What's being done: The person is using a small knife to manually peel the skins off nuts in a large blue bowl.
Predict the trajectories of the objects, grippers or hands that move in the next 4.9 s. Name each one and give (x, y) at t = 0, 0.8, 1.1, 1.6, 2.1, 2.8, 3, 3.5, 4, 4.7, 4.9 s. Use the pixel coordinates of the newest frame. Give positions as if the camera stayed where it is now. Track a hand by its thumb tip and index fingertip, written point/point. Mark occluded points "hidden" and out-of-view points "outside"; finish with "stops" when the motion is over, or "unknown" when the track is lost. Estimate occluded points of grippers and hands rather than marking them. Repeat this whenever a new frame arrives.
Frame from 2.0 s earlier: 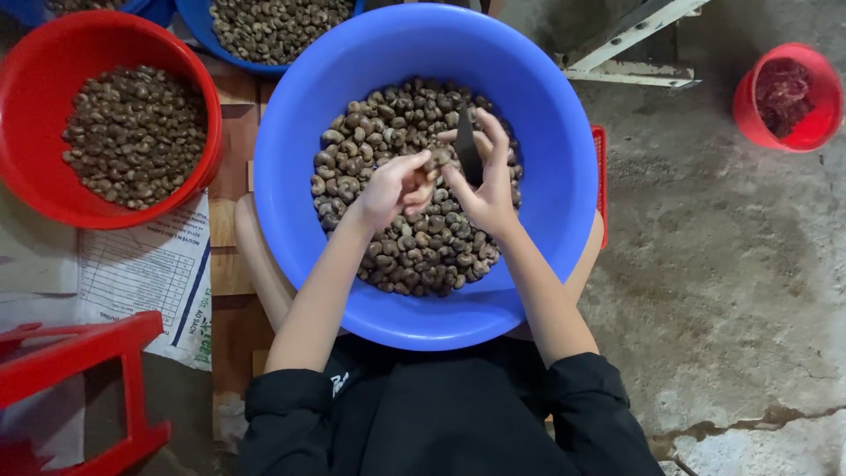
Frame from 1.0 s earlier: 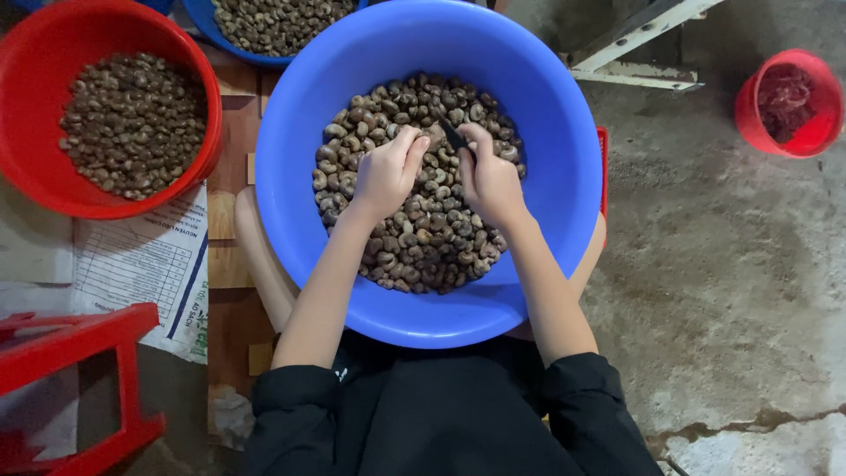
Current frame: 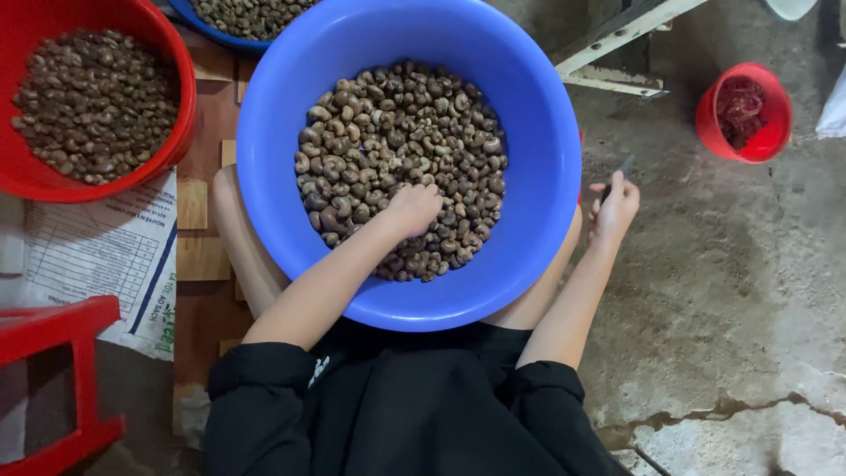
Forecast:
small dark knife: (620, 173) (471, 102) (438, 120) (447, 125) (458, 120) (445, 134) (463, 123) (455, 114) (473, 113) (456, 119) (442, 127)
brown cashew nut: hidden (421, 114) (417, 110) (420, 107) (431, 116) (431, 116) (430, 112) (427, 109) (447, 135) (434, 114) (419, 116)
left hand: (427, 216)/(431, 206) (419, 121)/(418, 103) (424, 119)/(415, 104) (419, 113)/(416, 108) (424, 121)/(426, 120) (420, 119)/(430, 116) (420, 116)/(430, 113) (421, 116)/(421, 102) (445, 145)/(453, 129) (433, 126)/(430, 107) (426, 127)/(417, 106)
right hand: (621, 172)/(615, 181) (478, 120)/(479, 105) (447, 137)/(442, 119) (454, 142)/(453, 114) (461, 137)/(466, 113) (447, 141)/(455, 121) (459, 137)/(468, 116) (458, 135)/(470, 113) (461, 129)/(475, 108) (463, 132)/(464, 112) (450, 140)/(452, 120)

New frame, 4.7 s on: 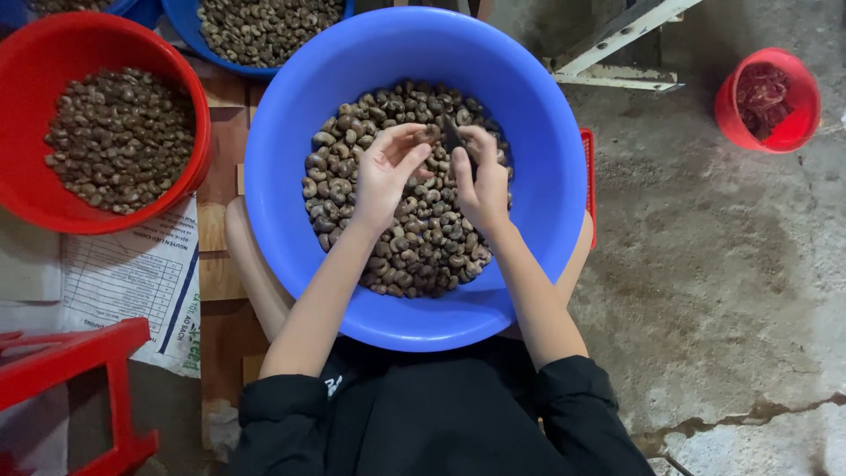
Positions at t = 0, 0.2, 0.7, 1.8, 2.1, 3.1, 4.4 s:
small dark knife: (452, 138) (440, 145) (443, 148) (471, 136) (447, 135) (448, 143) (449, 154)
brown cashew nut: (430, 134) (415, 137) (411, 137) (434, 144) (430, 150) (429, 139) (424, 149)
left hand: (429, 146)/(425, 127) (422, 147)/(412, 128) (415, 144)/(409, 130) (441, 153)/(451, 141) (432, 154)/(434, 154) (426, 145)/(428, 148) (412, 149)/(422, 174)
right hand: (460, 150)/(460, 130) (448, 157)/(449, 138) (447, 160)/(448, 144) (449, 150)/(469, 123) (455, 152)/(455, 134) (458, 158)/(458, 146) (454, 166)/(456, 148)

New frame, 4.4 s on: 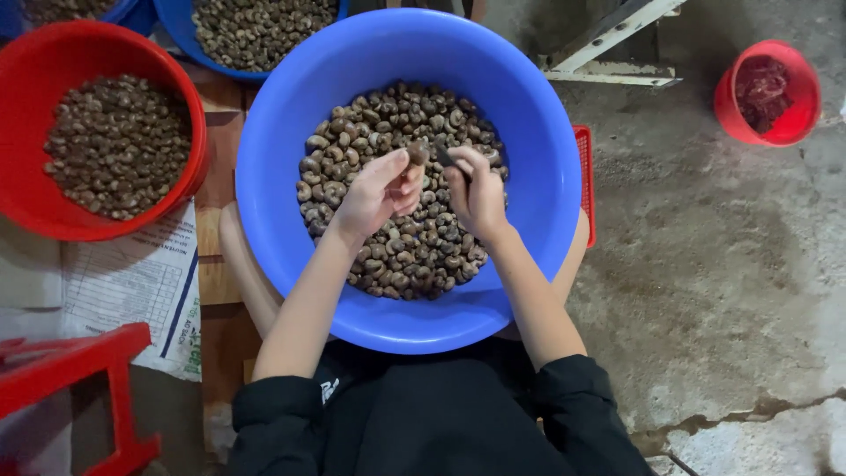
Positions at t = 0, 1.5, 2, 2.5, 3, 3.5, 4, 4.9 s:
small dark knife: (444, 157) (439, 155) (442, 155) (444, 155) (461, 135) (475, 136) (643, 178) (452, 128)
left hand: (406, 153)/(417, 178) (421, 155)/(423, 169) (416, 152)/(422, 175) (423, 155)/(419, 182) (416, 153)/(418, 173) (446, 187)/(442, 179) (416, 215)/(412, 218) (423, 158)/(427, 145)
right hand: (449, 170)/(451, 152) (444, 169)/(447, 146) (444, 166)/(449, 148) (445, 165)/(449, 153) (464, 149)/(469, 132) (464, 157)/(475, 135) (633, 167)/(641, 182) (460, 139)/(462, 124)

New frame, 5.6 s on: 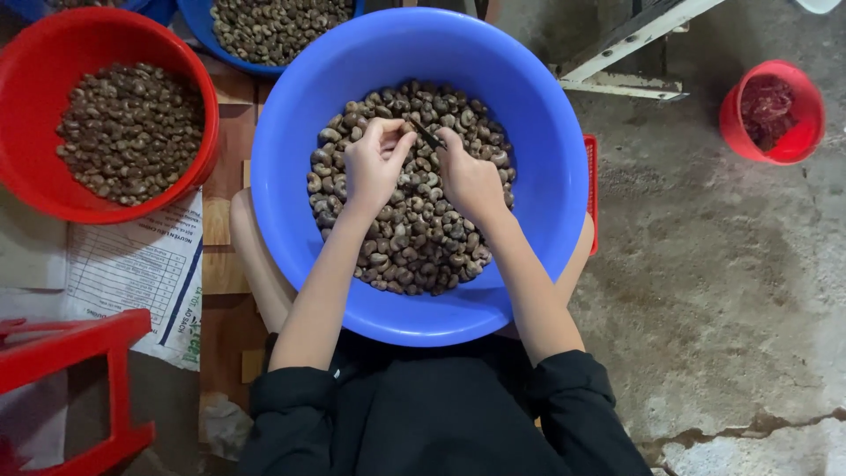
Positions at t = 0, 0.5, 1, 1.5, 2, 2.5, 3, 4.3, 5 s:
small dark knife: (430, 138) (429, 139) (453, 126) (464, 119) (446, 129) (455, 128) (463, 128) (434, 140) (463, 130)
brown cashew nut: (407, 127) (404, 127) (441, 153) (434, 148) (427, 144) (433, 145) (442, 162) (403, 131) (434, 156)
left hand: (414, 136)/(403, 123) (409, 134)/(399, 124) (436, 155)/(432, 147) (499, 299)/(493, 288) (418, 146)/(415, 141) (428, 156)/(427, 142) (443, 168)/(437, 149) (399, 139)/(397, 129) (432, 164)/(431, 145)
right hand: (440, 152)/(440, 131) (440, 155)/(441, 135) (460, 138)/(461, 131) (472, 132)/(471, 130) (459, 141)/(457, 127) (462, 143)/(464, 127) (450, 146)/(444, 144) (446, 154)/(445, 142) (452, 147)/(465, 121)

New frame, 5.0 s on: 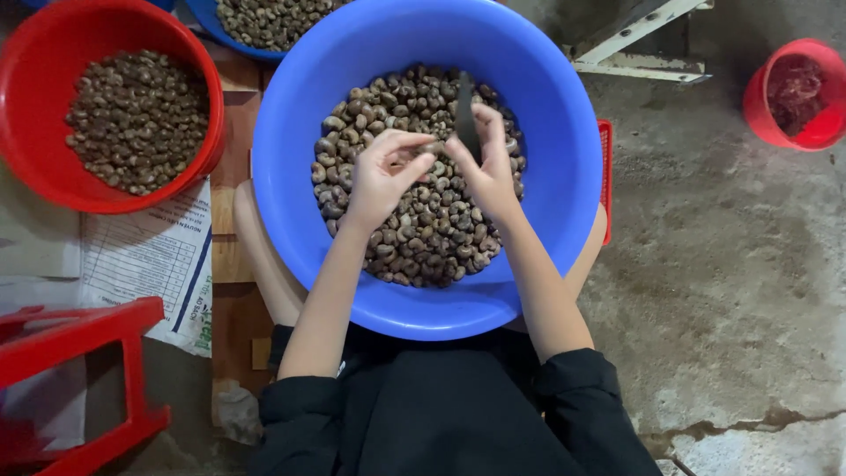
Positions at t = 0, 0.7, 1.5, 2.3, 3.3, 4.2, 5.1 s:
small dark knife: (465, 119) (454, 129) (429, 135) (455, 127) (441, 134) (447, 137) hidden
brown cashew nut: (435, 147) (426, 138) (402, 122) (431, 141) (421, 133) (430, 147) hidden
left hand: (432, 155)/(432, 136) (426, 146)/(428, 129) (407, 135)/(414, 139) (432, 154)/(430, 144) (420, 144)/(419, 142) (424, 156)/(431, 168) (482, 215)/(478, 206)
right hand: (454, 138)/(467, 110) (438, 146)/(451, 115) (436, 150)/(438, 132) (443, 150)/(449, 118) (455, 147)/(448, 133) (455, 149)/(448, 132) (620, 193)/(615, 204)

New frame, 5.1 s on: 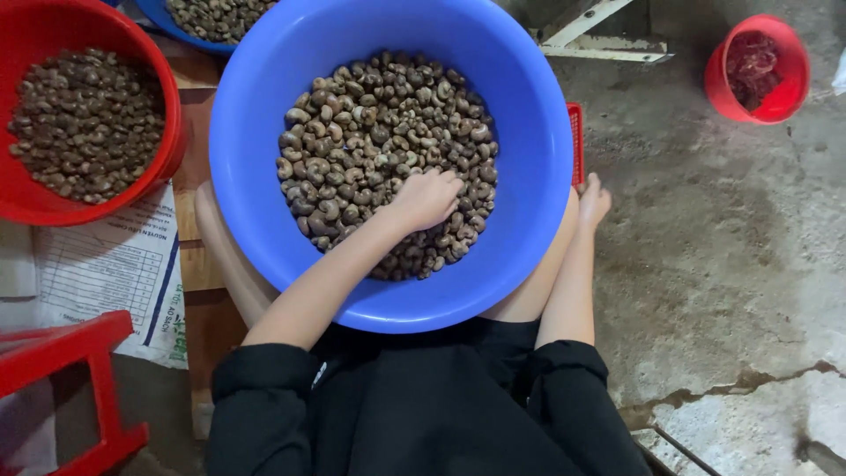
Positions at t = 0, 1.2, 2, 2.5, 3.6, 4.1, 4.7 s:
small dark knife: hidden (411, 100) (420, 100) (416, 101) (425, 96) stops
left hand: (456, 202)/(452, 193) (392, 102)/(388, 84) (395, 96)/(394, 83) (398, 100)/(405, 90) (401, 103)/(409, 108) stops
right hand: (592, 172)/(587, 184) (425, 119)/(423, 103) (426, 118)/(428, 97) (426, 122)/(426, 106) (434, 116)/(434, 83) (434, 118)/(430, 91) (437, 117)/(430, 96)

